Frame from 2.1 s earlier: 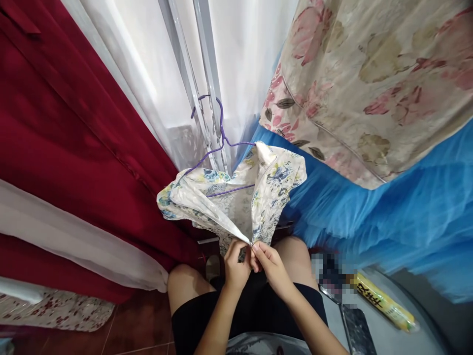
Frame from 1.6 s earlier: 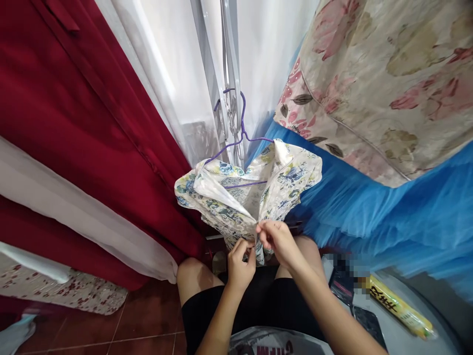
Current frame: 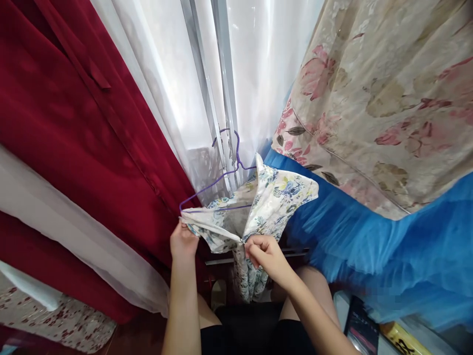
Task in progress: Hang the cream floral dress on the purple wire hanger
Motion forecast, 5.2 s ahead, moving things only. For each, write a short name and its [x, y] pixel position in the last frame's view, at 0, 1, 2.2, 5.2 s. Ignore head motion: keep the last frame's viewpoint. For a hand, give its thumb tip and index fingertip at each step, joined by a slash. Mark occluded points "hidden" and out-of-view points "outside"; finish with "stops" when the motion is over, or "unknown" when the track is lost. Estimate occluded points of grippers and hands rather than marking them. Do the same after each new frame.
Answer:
cream floral dress: [251, 219] [286, 296] [228, 234] hidden
left hand: [184, 215]/[184, 222] [288, 272]/[295, 269] [197, 196]/[200, 196] unknown
right hand: [248, 248]/[250, 260] [284, 271]/[278, 272] [257, 210]/[254, 212] [297, 349]/[281, 330]

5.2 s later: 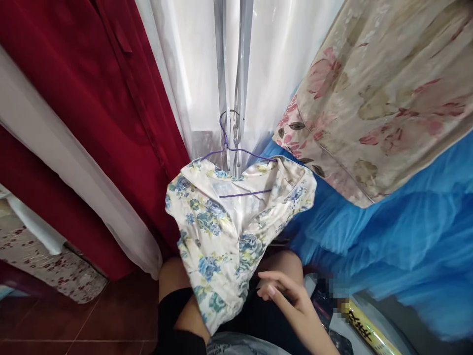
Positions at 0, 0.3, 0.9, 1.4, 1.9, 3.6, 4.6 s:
cream floral dress: hidden [216, 225] [224, 217] [224, 211] [220, 217] [245, 224] [256, 276]
right hand: [268, 286]/[257, 277] [247, 261]/[242, 260] [255, 254]/[253, 265] [240, 245]/[238, 258] [231, 173]/[227, 180] [255, 240]/[256, 252] [289, 261]/[301, 268]

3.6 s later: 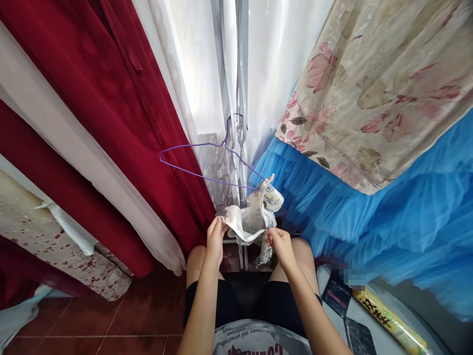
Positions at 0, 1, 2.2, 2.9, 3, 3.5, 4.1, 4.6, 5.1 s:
cream floral dress: [255, 217] [269, 262] [252, 212] [244, 199] [245, 200] [243, 210] [229, 223] [197, 268] [254, 212]
purple wire hanger: [220, 158] [220, 158] [228, 157] [230, 154] [230, 155] [234, 154] [175, 171] [210, 209] [271, 141]
left hand: [223, 217]/[225, 221] [252, 264]/[242, 263] [203, 207]/[200, 209] [192, 166]/[193, 161] [192, 164]/[189, 158] [195, 170]/[198, 170] [180, 170]/[183, 171] [252, 188]/[253, 188] [196, 195]/[221, 195]
right hand: [266, 231]/[268, 242] [298, 245]/[310, 250] [263, 164]/[260, 163] [264, 163]/[260, 163] [267, 164]/[262, 164] [299, 170]/[291, 176] [259, 199]/[246, 211] [269, 219]/[269, 227] [321, 176]/[319, 184]

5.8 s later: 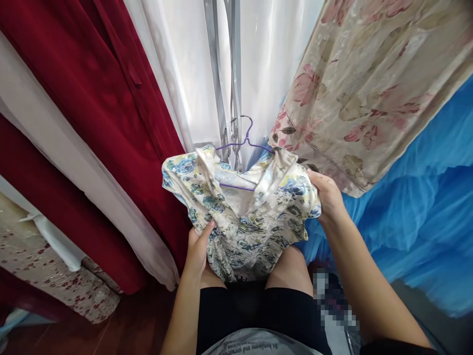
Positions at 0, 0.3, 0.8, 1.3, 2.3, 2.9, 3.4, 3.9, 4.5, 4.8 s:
cream floral dress: [242, 217] [243, 224] [243, 225] [241, 220] [238, 212] [245, 214] [246, 212] [249, 208] [250, 205] [253, 206]
purple wire hanger: [246, 148] [246, 155] [240, 162] [245, 161] stops
left hand: [214, 221]/[211, 213] [209, 232]/[205, 226] unknown
right hand: [305, 172]/[304, 181] [302, 178]/[303, 185] [297, 183]/[295, 188] [245, 238]/[245, 249] [247, 164]/[248, 172] [246, 180]/[246, 189] [243, 179]/[245, 187] [241, 196]/[247, 204] [233, 198]/[234, 206] [258, 206]/[257, 213]

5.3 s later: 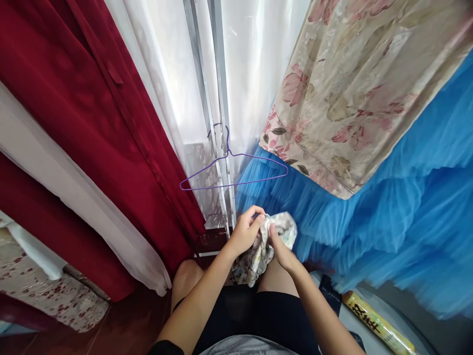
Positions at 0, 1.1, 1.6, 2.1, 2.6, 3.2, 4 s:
cream floral dress: [268, 242] [243, 245] [217, 223] [212, 225] [212, 230] [238, 221] [232, 221]
purple wire hanger: [231, 166] [231, 166] [231, 166] [231, 166] [226, 173] [231, 166] [222, 169]
left hand: [264, 216]/[264, 218] [204, 244]/[210, 245] [179, 197]/[175, 203] [176, 200]/[180, 195] [203, 178]/[208, 173] [206, 179]/[206, 182] [186, 176]/[186, 179]
right hand: [266, 226]/[256, 236] [253, 211]/[245, 200] [243, 197]/[236, 186] [238, 195]/[235, 194] [240, 203]/[236, 201] [280, 186]/[287, 161] [278, 194]/[274, 198]

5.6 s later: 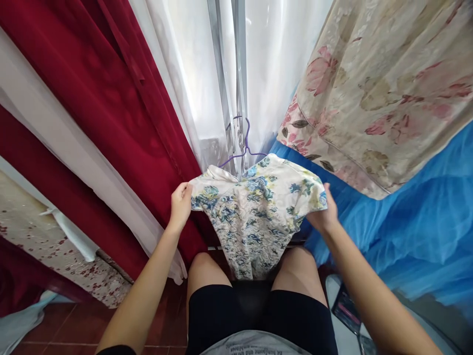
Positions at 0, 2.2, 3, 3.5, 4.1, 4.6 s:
cream floral dress: [253, 212] [232, 213] [233, 218] [235, 206] [236, 212] [236, 206]
purple wire hanger: [246, 155] [230, 159] stops
right hand: [310, 180]/[292, 183] [235, 222]/[242, 233] [249, 231]/[249, 235] [249, 214]/[248, 220] [236, 178]/[236, 184] [237, 200]/[242, 205]

